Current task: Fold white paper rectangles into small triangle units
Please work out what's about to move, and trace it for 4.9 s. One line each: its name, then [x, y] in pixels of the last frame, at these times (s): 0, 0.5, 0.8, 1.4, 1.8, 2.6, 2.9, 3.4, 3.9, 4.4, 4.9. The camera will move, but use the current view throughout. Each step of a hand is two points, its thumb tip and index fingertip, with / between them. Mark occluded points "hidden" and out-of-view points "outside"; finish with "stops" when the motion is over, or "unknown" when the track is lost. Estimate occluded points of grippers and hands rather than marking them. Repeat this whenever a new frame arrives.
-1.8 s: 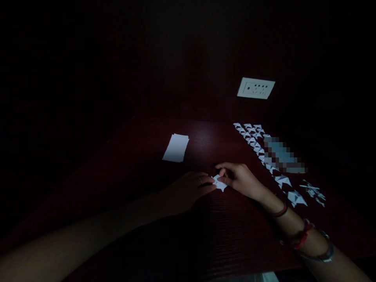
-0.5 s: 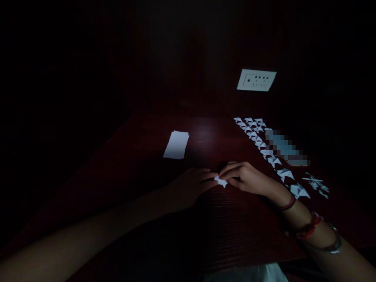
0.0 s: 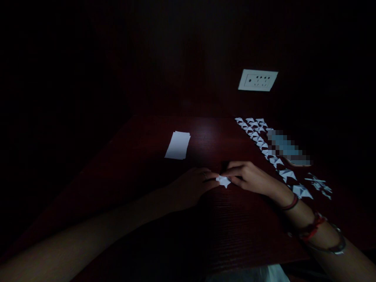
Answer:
left hand: [207, 190]/[221, 185] [210, 190]/[222, 184] [207, 191]/[222, 185] [202, 187]/[220, 177] [201, 183]/[216, 175] [204, 187]/[221, 179] [203, 187]/[221, 178] [208, 188]/[220, 183] [208, 190]/[220, 185] stops
right hand: [231, 177]/[220, 178] [233, 182]/[227, 184] [236, 178]/[225, 178] [228, 186]/[220, 173] [230, 172]/[221, 170] [226, 184]/[220, 180] [225, 183]/[223, 180] [225, 179]/[222, 183] [231, 187]/[223, 188] [230, 186]/[223, 186] [232, 186]/[223, 184]

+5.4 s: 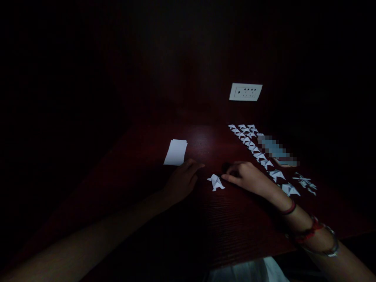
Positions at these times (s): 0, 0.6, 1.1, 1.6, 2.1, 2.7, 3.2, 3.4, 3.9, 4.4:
small folded white paper unit: [216, 182] [221, 173] [221, 171] [225, 177] [218, 181] [212, 185] [211, 187] [211, 186] [219, 185] [228, 180]
left hand: [194, 174]/[207, 166] [195, 176]/[206, 170] [198, 179]/[208, 173] [198, 179]/[208, 174] [204, 176]/[211, 173] [205, 179]/[207, 182] [203, 176]/[207, 178] [206, 182]/[208, 183] [199, 175]/[204, 175] [198, 175]/[205, 175]
right hand: [224, 176]/[226, 177] [225, 180]/[225, 167] [226, 176]/[225, 168] [231, 180]/[226, 174] [224, 184]/[219, 176] [217, 190]/[213, 180] [217, 193]/[212, 181] [216, 191]/[211, 182] [227, 190]/[218, 179] [236, 184]/[224, 174]

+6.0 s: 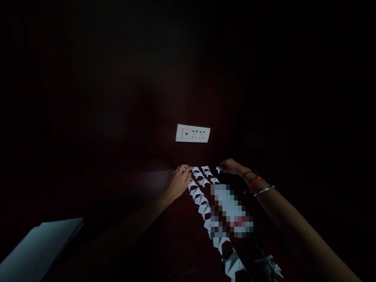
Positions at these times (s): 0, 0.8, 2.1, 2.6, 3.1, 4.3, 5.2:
small folded white paper unit: [219, 169] [214, 169] [212, 179] stops
white paper rectangle: [39, 251] [39, 251] [47, 268] [50, 264] [52, 263] outside outside
left hand: [191, 174]/[195, 169] [190, 174]/[194, 171] outside outside outside/[8, 276] outside outside
right hand: [222, 170]/[221, 167] [217, 168]/[216, 166] outside outside outside outside outside

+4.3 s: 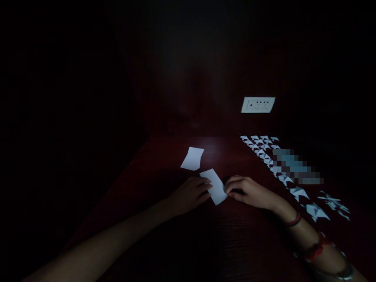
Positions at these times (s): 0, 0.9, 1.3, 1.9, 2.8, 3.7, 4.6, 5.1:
white paper rectangle: [214, 186] [218, 190] [215, 187] [228, 191] [230, 193] [232, 199] stops
left hand: [211, 197]/[216, 189] [208, 193]/[211, 181] [211, 196]/[214, 179] [214, 203]/[221, 192] [213, 200]/[221, 192] [213, 199]/[217, 189] [211, 198]/[215, 194] [208, 197]/[215, 193]
right hand: [230, 195]/[225, 197] [226, 199]/[219, 189] [229, 196]/[223, 194] [236, 189]/[230, 181] [233, 178]/[227, 168] [230, 191]/[220, 188] [230, 193]/[219, 192] [230, 195]/[220, 193]

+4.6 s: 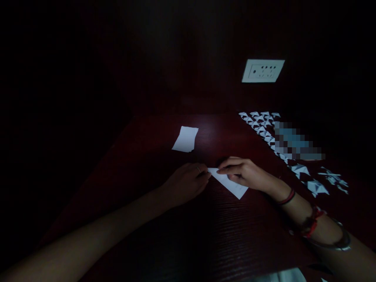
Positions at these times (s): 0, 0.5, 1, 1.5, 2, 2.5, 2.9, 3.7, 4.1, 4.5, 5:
left hand: [207, 180]/[211, 176] [204, 180]/[211, 175] [203, 183]/[211, 176] [203, 183]/[210, 177] [201, 182]/[213, 173] [206, 187]/[215, 175] [205, 191]/[214, 176] [202, 190]/[215, 175] stops
right hand: [228, 174]/[217, 174] [229, 176]/[218, 175] [228, 177]/[218, 177] [229, 178]/[218, 179] [230, 179]/[219, 179] [232, 178]/[219, 178] [227, 174]/[210, 173] [233, 175]/[221, 173] [241, 173]/[236, 178] [234, 174]/[224, 176] [244, 169]/[236, 172]

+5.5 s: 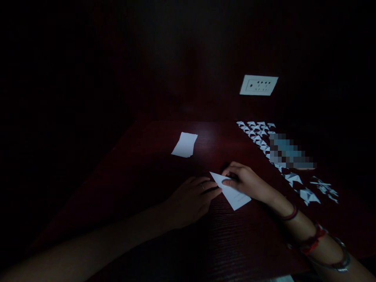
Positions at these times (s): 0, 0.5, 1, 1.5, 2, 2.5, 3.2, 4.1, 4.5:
white paper rectangle: [232, 192] [231, 197] [232, 202] [231, 202] [219, 200] stops
left hand: [211, 202]/[225, 191] [212, 200]/[221, 189] [212, 206]/[225, 197] [210, 207]/[225, 198] [210, 200]/[218, 188] [210, 199]/[220, 188] [208, 201]/[222, 191] stops
right hand: [225, 182]/[223, 179] [228, 183]/[225, 177] [231, 179]/[224, 170] [225, 182]/[221, 177] [232, 183]/[229, 187] [230, 191]/[225, 196] [232, 193]/[226, 199] [230, 189]/[219, 190] [235, 189]/[225, 191]

